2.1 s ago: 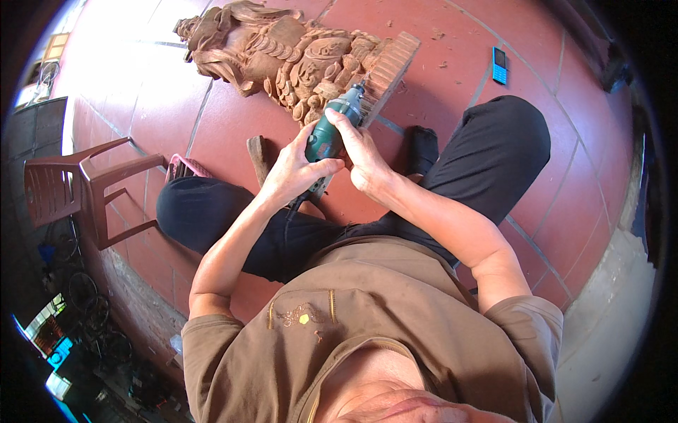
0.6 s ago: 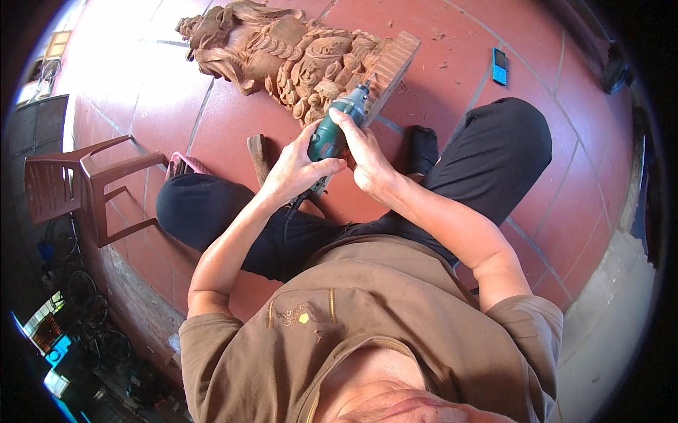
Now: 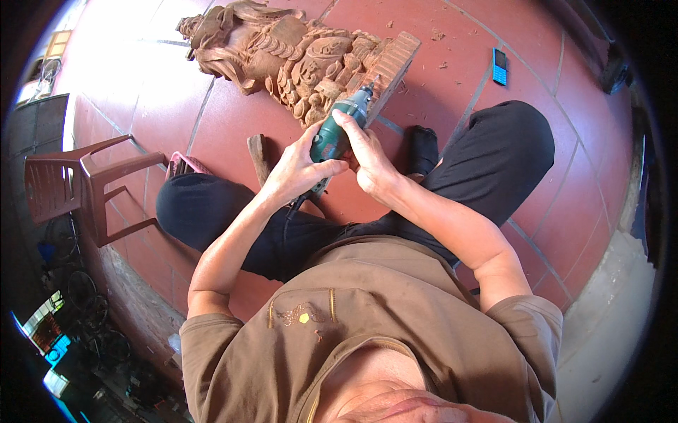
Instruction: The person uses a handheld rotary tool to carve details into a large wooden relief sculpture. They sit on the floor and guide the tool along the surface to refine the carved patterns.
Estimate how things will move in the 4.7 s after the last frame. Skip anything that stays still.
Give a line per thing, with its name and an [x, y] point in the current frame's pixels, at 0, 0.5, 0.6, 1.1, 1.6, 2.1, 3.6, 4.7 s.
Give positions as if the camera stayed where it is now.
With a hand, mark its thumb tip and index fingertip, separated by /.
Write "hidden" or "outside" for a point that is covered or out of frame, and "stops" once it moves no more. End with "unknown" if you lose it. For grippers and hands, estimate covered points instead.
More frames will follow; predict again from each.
right hand: [339, 113]/[333, 122] [348, 117]/[340, 126] [346, 116]/[339, 124] [335, 112]/[329, 122] [346, 119]/[339, 128] [348, 121]/[340, 129] [341, 115]/[334, 124] [354, 112]/[346, 118]

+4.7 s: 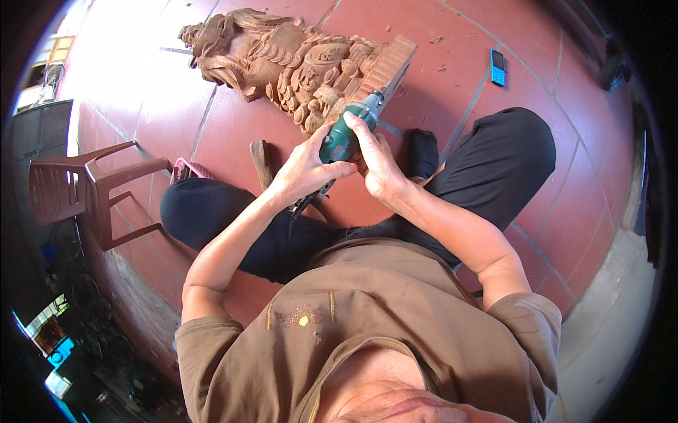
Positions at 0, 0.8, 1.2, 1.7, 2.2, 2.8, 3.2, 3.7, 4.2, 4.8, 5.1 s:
left hand: [353, 170]/[337, 130] [358, 169]/[338, 129] [358, 169]/[337, 130] [356, 167]/[335, 129] [349, 162]/[329, 122] [354, 163]/[332, 124] [357, 166]/[336, 126] [349, 160]/[326, 121] [351, 161]/[329, 122] [353, 165]/[332, 126] [349, 161]/[325, 123]

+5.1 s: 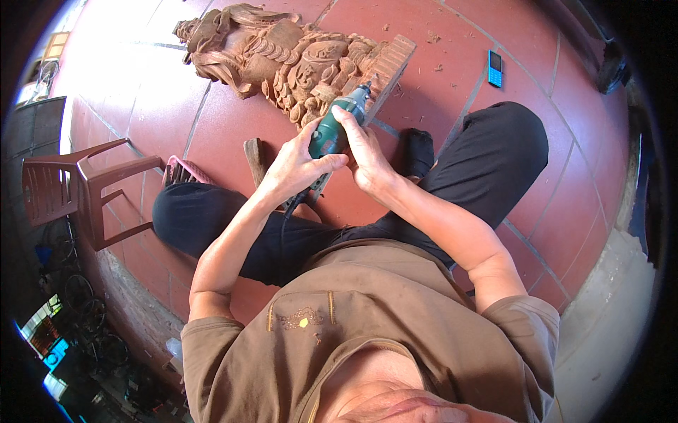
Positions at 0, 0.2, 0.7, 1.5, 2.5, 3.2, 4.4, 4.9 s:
left hand: [345, 161]/[321, 121] [343, 159]/[317, 120] [352, 166]/[332, 124] [343, 162]/[317, 122] [352, 168]/[334, 127] [342, 159]/[318, 119] unknown

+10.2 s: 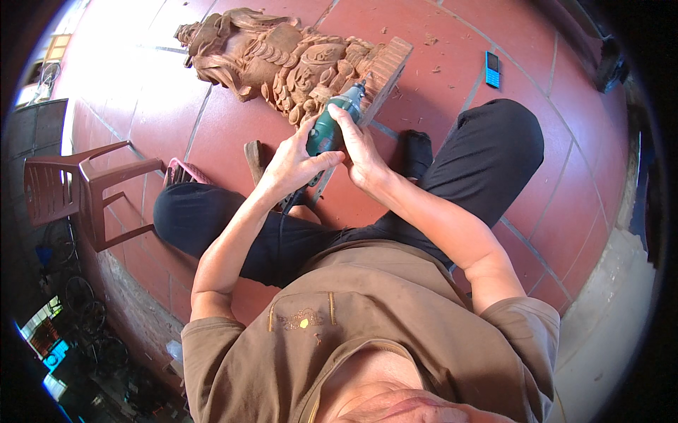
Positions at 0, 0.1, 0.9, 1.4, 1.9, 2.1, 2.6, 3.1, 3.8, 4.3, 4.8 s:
green rotary carving tool: [334, 121] [333, 119] [335, 123] [341, 125] [335, 120] [333, 119] [337, 120] [336, 120] [337, 120] [340, 119] [348, 123]
left hand: [341, 158]/[316, 117] [341, 158]/[316, 115] [343, 162]/[319, 122] [346, 164]/[327, 123] [343, 158]/[319, 118] [341, 157]/[319, 117] [344, 159]/[322, 119] [344, 158]/[321, 118] [344, 158]/[321, 117] [345, 156]/[322, 113] [354, 160]/[333, 120]
right hand: [337, 105]/[329, 114] [335, 105]/[327, 116] [338, 109]/[329, 119] [344, 111]/[336, 118] [338, 104]/[330, 115] [336, 104]/[327, 115] [340, 105]/[331, 114] [339, 106]/[330, 115] [339, 106]/[331, 115] [342, 104]/[333, 112] [354, 107]/[345, 113]

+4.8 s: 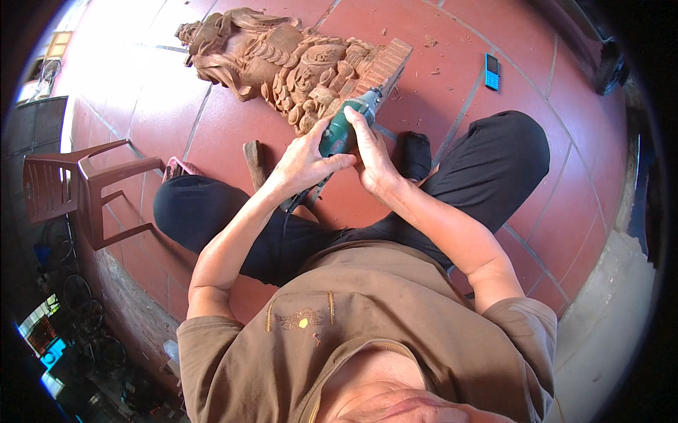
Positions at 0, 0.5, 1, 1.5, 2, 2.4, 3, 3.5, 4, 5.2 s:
green rotary carving tool: [347, 124] [336, 117] [345, 122] [342, 119] [335, 116] [345, 120] [340, 118] [343, 118] stops
left hand: [353, 161]/[332, 121] [343, 154]/[319, 112] [351, 159]/[327, 117] [349, 158]/[327, 116] [345, 153]/[320, 112] [351, 156]/[330, 115] [348, 155]/[325, 115] [351, 156]/[330, 114] stops
right hand: [353, 108]/[344, 114] [339, 102]/[330, 113] [351, 104]/[340, 112] [346, 105]/[337, 112] [339, 101]/[330, 112] [350, 105]/[340, 109] [345, 103]/[335, 113] [348, 103]/[338, 111] stops

